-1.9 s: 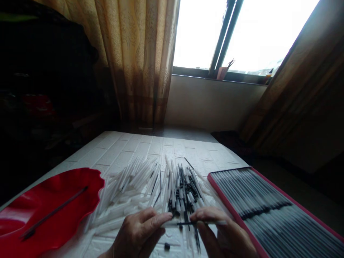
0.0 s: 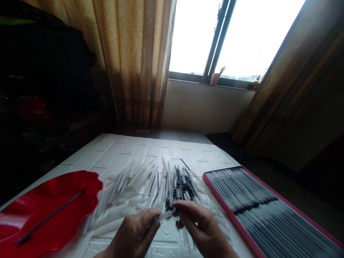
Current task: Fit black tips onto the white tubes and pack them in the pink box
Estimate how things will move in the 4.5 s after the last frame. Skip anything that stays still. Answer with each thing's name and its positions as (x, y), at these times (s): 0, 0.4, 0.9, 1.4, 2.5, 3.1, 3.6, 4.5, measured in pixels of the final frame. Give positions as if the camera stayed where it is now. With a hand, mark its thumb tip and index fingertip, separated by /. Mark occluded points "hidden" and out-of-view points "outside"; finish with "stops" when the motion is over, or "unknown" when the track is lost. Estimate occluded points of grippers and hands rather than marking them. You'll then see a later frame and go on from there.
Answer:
translucent white pen tube: (161, 217) (161, 219) (161, 221) (161, 220) (163, 225) stops
small black tip: (174, 210) (177, 210) (174, 217) (174, 215) hidden (175, 217) stops
left hand: (156, 223)/(164, 218) (156, 225)/(165, 222) (157, 226)/(165, 223) (159, 226)/(169, 219) (159, 231)/(169, 223) stops
right hand: (178, 212)/(172, 205) (180, 207)/(177, 211) (174, 217)/(172, 215) (178, 216)/(172, 217) (176, 214)/(181, 233) (179, 219)/(176, 222) (177, 217)/(179, 228) (178, 223)/(175, 224)

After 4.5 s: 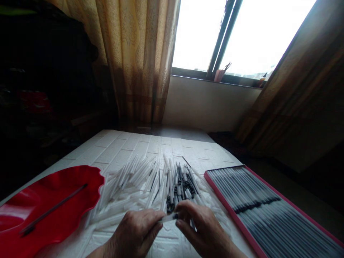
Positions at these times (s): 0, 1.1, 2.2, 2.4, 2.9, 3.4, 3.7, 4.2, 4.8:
translucent white pen tube: (163, 219) (166, 213) (166, 214) (166, 213) (166, 214) (166, 213) (166, 214) (166, 216) (163, 203)
small black tip: (176, 216) (182, 209) (184, 210) (183, 210) (183, 210) (183, 210) (182, 211) (182, 213) (183, 215)
left hand: (160, 225)/(170, 220) (158, 218)/(161, 216) (158, 218)/(162, 216) (158, 218)/(162, 217) (158, 218)/(162, 216) (158, 218)/(162, 216) (158, 218)/(162, 216) (158, 219)/(161, 216) (150, 194)/(152, 195)
right hand: (179, 220)/(177, 221) (186, 211)/(183, 212) (186, 211)/(183, 210) (186, 211)/(184, 214) (186, 212)/(184, 213) (185, 212)/(183, 211) (185, 212)/(185, 217) (185, 214)/(182, 216) (187, 220)/(184, 221)

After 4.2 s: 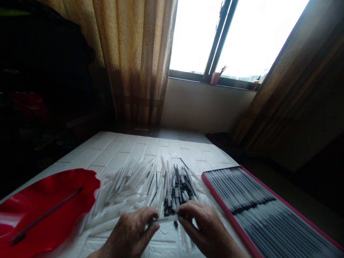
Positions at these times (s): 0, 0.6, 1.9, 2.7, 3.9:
translucent white pen tube: (163, 219) (160, 206) hidden (159, 217) (161, 225)
clear pen cap: hidden hidden hidden (179, 207) (175, 222)
left hand: (155, 223)/(158, 220) (146, 198)/(149, 198) unknown
right hand: (182, 217)/(179, 219) (184, 223)/(181, 224) (185, 210)/(176, 196) (183, 203)/(175, 205) (175, 219)/(175, 234)

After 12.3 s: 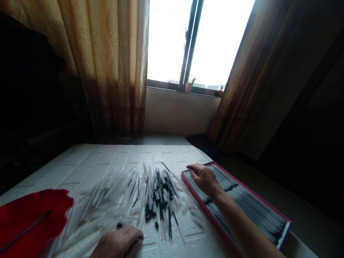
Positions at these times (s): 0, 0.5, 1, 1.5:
right hand: (190, 170)/(185, 168) (164, 192)/(162, 196) (148, 201)/(153, 201) (162, 211)/(162, 215)

